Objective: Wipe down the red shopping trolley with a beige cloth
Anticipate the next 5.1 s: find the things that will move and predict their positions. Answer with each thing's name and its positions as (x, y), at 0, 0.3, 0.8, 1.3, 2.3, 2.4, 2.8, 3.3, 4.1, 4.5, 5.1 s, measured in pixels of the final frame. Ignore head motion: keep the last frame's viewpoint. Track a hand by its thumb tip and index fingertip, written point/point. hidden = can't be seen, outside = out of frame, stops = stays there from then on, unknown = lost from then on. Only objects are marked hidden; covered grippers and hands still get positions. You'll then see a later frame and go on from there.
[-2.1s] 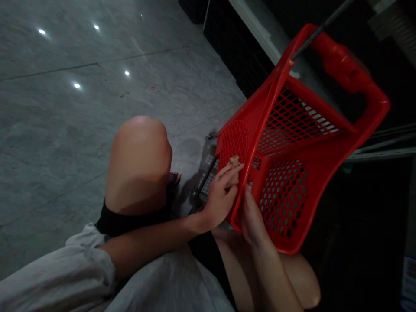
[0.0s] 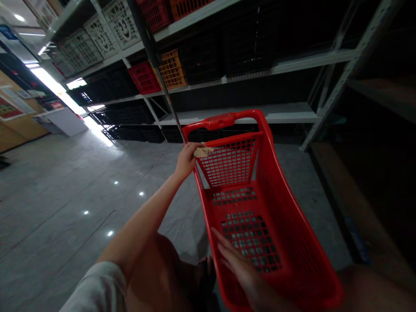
red shopping trolley: (247, 199) (245, 203) (238, 200) (230, 196) (225, 190) (224, 189) (220, 189) (221, 190) (224, 195) stops
beige cloth: (203, 152) (217, 217) (230, 161) (223, 150) (210, 159) (213, 155) (223, 173) (236, 175) (237, 185) (214, 153) (210, 161)
left hand: (198, 156)/(205, 150) (213, 207)/(224, 209) (219, 172)/(231, 155) (196, 157)/(204, 148) (192, 161)/(200, 151) (192, 162)/(200, 152) (189, 161)/(200, 153) (190, 160)/(200, 153) stops
right hand: (220, 245)/(211, 232) (232, 277)/(218, 249) (226, 165)/(228, 160) (227, 156)/(224, 150) (205, 169)/(201, 163) (212, 162)/(209, 155) (222, 181)/(222, 172) (230, 177)/(232, 173) (228, 180)/(232, 179) (212, 162)/(215, 150) (201, 167)/(202, 157)

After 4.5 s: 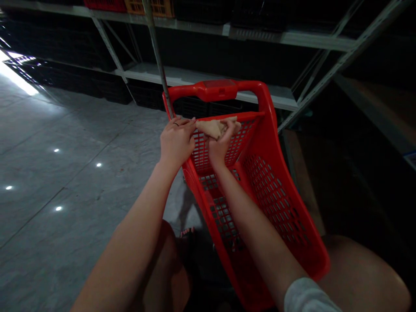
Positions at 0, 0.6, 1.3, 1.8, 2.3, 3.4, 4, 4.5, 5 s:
red shopping trolley: (234, 178) (233, 176) (237, 174) (239, 173) (238, 167) (240, 165) (239, 162) (239, 161) (236, 158)
beige cloth: (216, 128) (209, 138) (257, 125) (250, 153) (245, 162) (264, 128) (254, 161) (258, 154) (262, 145)
left hand: (190, 133)/(201, 125) (192, 132)/(203, 123) (206, 138)/(216, 126) (216, 152)/(217, 154) (225, 161)/(225, 161) (222, 164)/(224, 168) (226, 165)/(227, 166) (227, 172)/(229, 172) (234, 182)/(237, 183)
right hand: (212, 139)/(218, 125) (197, 144)/(198, 132) (262, 122)/(259, 123) (248, 162)/(248, 160) (240, 171)/(242, 167) (267, 132)/(272, 132) (262, 168)/(260, 168) unknown

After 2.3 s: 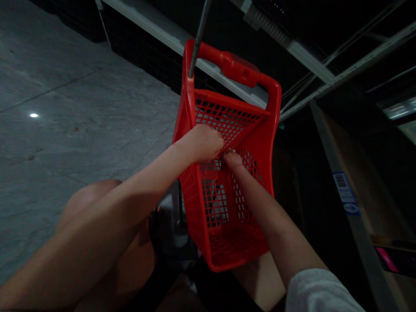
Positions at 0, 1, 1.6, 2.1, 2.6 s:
beige cloth: (228, 154) (256, 126) (238, 155) (244, 148) (250, 141)
left hand: (216, 147)/(215, 148) (212, 149)/(212, 154) (216, 151)/(215, 153) (215, 158)/(215, 159) (220, 170)/(221, 172)
right hand: (221, 161)/(223, 158) (259, 130)/(261, 131) (244, 163)/(241, 163) unknown

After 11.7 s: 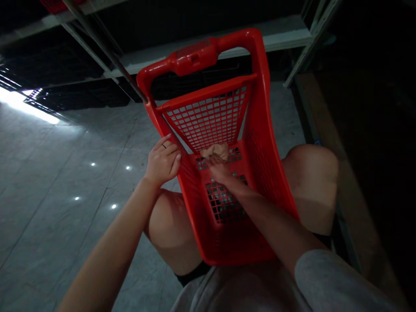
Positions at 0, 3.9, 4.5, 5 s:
red shopping trolley: (221, 152) (222, 146) (219, 142) (221, 142)
beige cloth: (216, 153) hidden (234, 171) (240, 178)
left hand: (180, 155)/(183, 159) (191, 157)/(194, 157) (232, 155)/(239, 142) unknown

